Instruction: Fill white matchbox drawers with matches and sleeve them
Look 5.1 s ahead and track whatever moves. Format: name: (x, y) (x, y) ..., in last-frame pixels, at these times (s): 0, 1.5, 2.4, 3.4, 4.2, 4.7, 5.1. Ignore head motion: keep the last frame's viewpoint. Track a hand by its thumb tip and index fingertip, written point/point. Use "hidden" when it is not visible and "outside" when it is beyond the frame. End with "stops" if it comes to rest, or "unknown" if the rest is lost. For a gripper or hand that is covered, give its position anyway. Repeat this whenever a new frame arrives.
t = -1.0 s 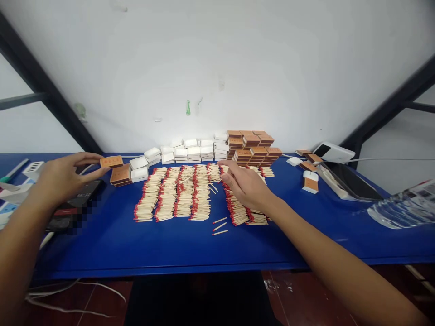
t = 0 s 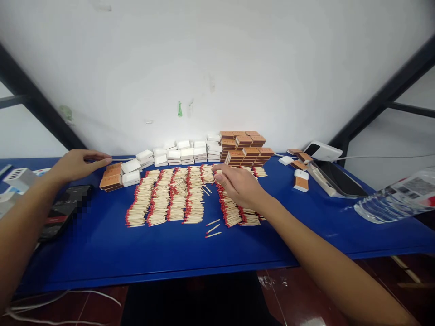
white matchbox drawer: (131, 166) (190, 188) (190, 192) (202, 198) (197, 178) (197, 180) (194, 177)
red-tipped match: (213, 223) (211, 219) (209, 217) (212, 211) (212, 211) hidden hidden
left hand: (117, 159)/(110, 159) (184, 183)/(182, 190) (186, 200)/(186, 190) (199, 203)/(199, 196) (192, 185)/(191, 175) (192, 186)/(192, 177) (189, 184)/(190, 175)
right hand: (215, 174)/(212, 173) (213, 218)/(219, 220) (214, 217)/(218, 219) (207, 199)/(211, 200) (210, 202)/(210, 190) (209, 197)/(213, 200) (200, 202)/(198, 206)

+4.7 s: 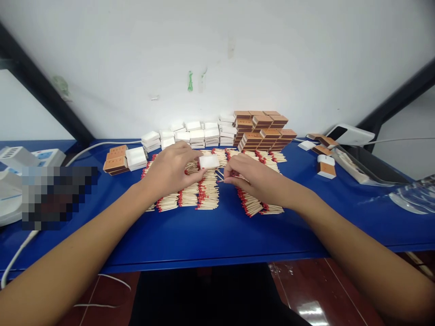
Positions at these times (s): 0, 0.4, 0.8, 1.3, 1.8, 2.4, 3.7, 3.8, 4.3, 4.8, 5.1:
white matchbox drawer: (209, 162) (206, 159) (208, 160) (207, 159) (211, 167) (213, 168) (207, 162) (208, 162) (217, 171) (216, 170) (206, 157)
left hand: (204, 168)/(204, 159) (201, 166)/(201, 156) (202, 166)/(202, 157) (201, 165)/(201, 156) (209, 173)/(208, 163) (211, 174)/(211, 164) (203, 168)/(200, 160) (204, 169)/(201, 161) (214, 179)/(212, 166) (212, 176)/(211, 166) (200, 164)/(199, 153)
right hand: (225, 180)/(228, 184) (214, 185)/(212, 190) (209, 185)/(209, 191) (210, 184)/(207, 189) (220, 166)/(219, 171) (220, 168)/(216, 171) (235, 164)/(239, 168) (233, 163)/(237, 166) (224, 169)/(224, 172) (222, 169)/(222, 170) (226, 174)/(230, 175)

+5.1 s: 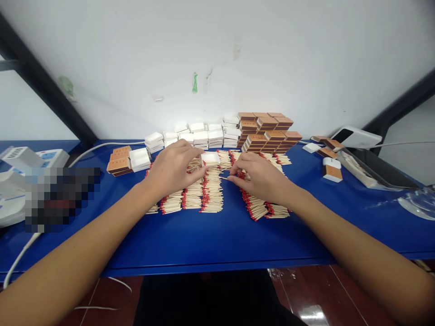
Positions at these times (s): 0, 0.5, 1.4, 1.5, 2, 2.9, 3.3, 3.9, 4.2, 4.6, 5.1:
white matchbox drawer: (211, 158) (212, 161) (212, 161) (213, 162) (213, 163) (227, 176) (221, 168) (214, 163) (215, 162) (218, 169) (224, 175)
left hand: (205, 166)/(204, 155) (206, 167)/(204, 159) (208, 168)/(205, 161) (208, 168)/(206, 161) (208, 169)/(206, 162) (222, 184)/(221, 174) (216, 174)/(215, 164) (211, 169)/(209, 160) (211, 169)/(209, 159) (214, 175)/(212, 166) (222, 181)/(219, 170)
right hand: (231, 176)/(234, 177) (243, 164)/(249, 169) (242, 179)/(254, 183) (243, 178)/(255, 185) (243, 180)/(257, 185) (234, 173)/(237, 180) (231, 174)/(231, 178) (213, 212)/(212, 214) (214, 212)/(216, 215) (226, 184)/(228, 186) (229, 173)/(230, 174)

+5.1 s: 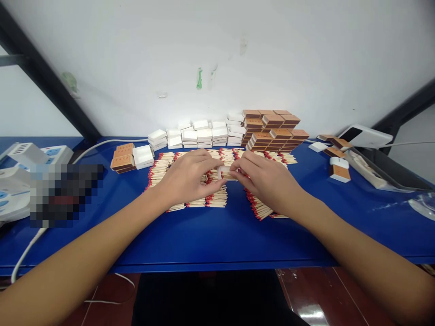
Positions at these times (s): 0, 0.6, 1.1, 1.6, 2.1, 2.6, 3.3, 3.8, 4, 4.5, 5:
white matchbox drawer: (228, 173) (218, 161) (218, 161) (219, 162) (220, 166) (229, 174) (220, 164) (222, 169) (225, 172) (222, 165) (221, 165)
red-tipped match: hidden hidden hidden hidden hidden hidden hidden (226, 209) (226, 209) (225, 210) (215, 208)
left hand: (226, 179)/(222, 169) (213, 167)/(212, 157) (215, 168)/(212, 158) (215, 169)/(213, 159) (216, 172)/(213, 164) (226, 181)/(225, 169) (217, 171)/(215, 161) (218, 176)/(216, 166) (222, 180)/(220, 169) (217, 172)/(215, 162) (217, 172)/(215, 162)
right hand: (233, 171)/(234, 173) (220, 206)/(219, 208) (221, 207)/(221, 210) (223, 211)/(224, 215) (227, 205)/(230, 208) (235, 174)/(234, 174) (224, 208)/(221, 212) (228, 196)/(230, 199) (234, 177)/(235, 178) (229, 202)/(231, 203) (220, 207)/(222, 211)

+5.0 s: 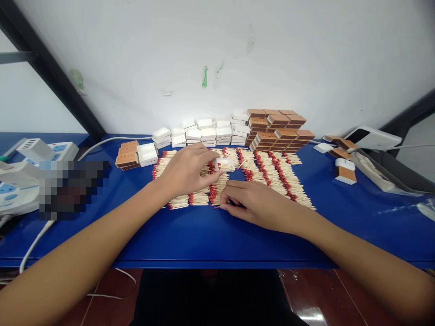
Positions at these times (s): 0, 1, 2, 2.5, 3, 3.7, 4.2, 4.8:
white matchbox drawer: (226, 164) (226, 166) (231, 174) (232, 172) (229, 168) stops
red-tipped match: (218, 206) (218, 205) (233, 174) hidden hidden hidden hidden hidden
left hand: (221, 171)/(219, 161) (222, 172)/(220, 163) (228, 180)/(227, 169) (231, 181)/(229, 169) (226, 175)/(224, 164) (222, 170)/(219, 161) stops
right hand: (224, 206)/(225, 209) (224, 203)/(226, 207) (240, 173)/(242, 175) (239, 176)/(239, 176) (236, 179)/(233, 180) (225, 204)/(225, 208) (228, 199)/(229, 202) (226, 206)/(227, 210)

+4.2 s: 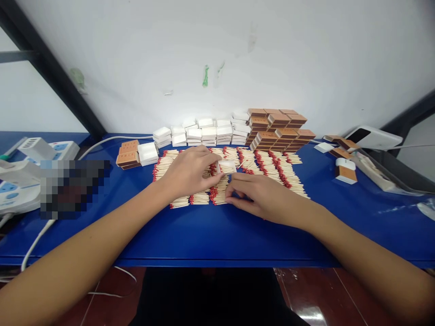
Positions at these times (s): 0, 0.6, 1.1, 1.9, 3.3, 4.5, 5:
left hand: (221, 173)/(220, 164) (222, 172)/(221, 162) (228, 178)/(226, 167) (223, 170)/(220, 160) (223, 171)/(221, 161) (231, 179)/(228, 169) (224, 172)/(222, 162)
right hand: (229, 198)/(229, 201) (226, 205)/(227, 209) (240, 174)/(242, 177) (226, 204)/(222, 207) (225, 205)/(227, 208) (241, 170)/(240, 173) (224, 207)/(218, 208)

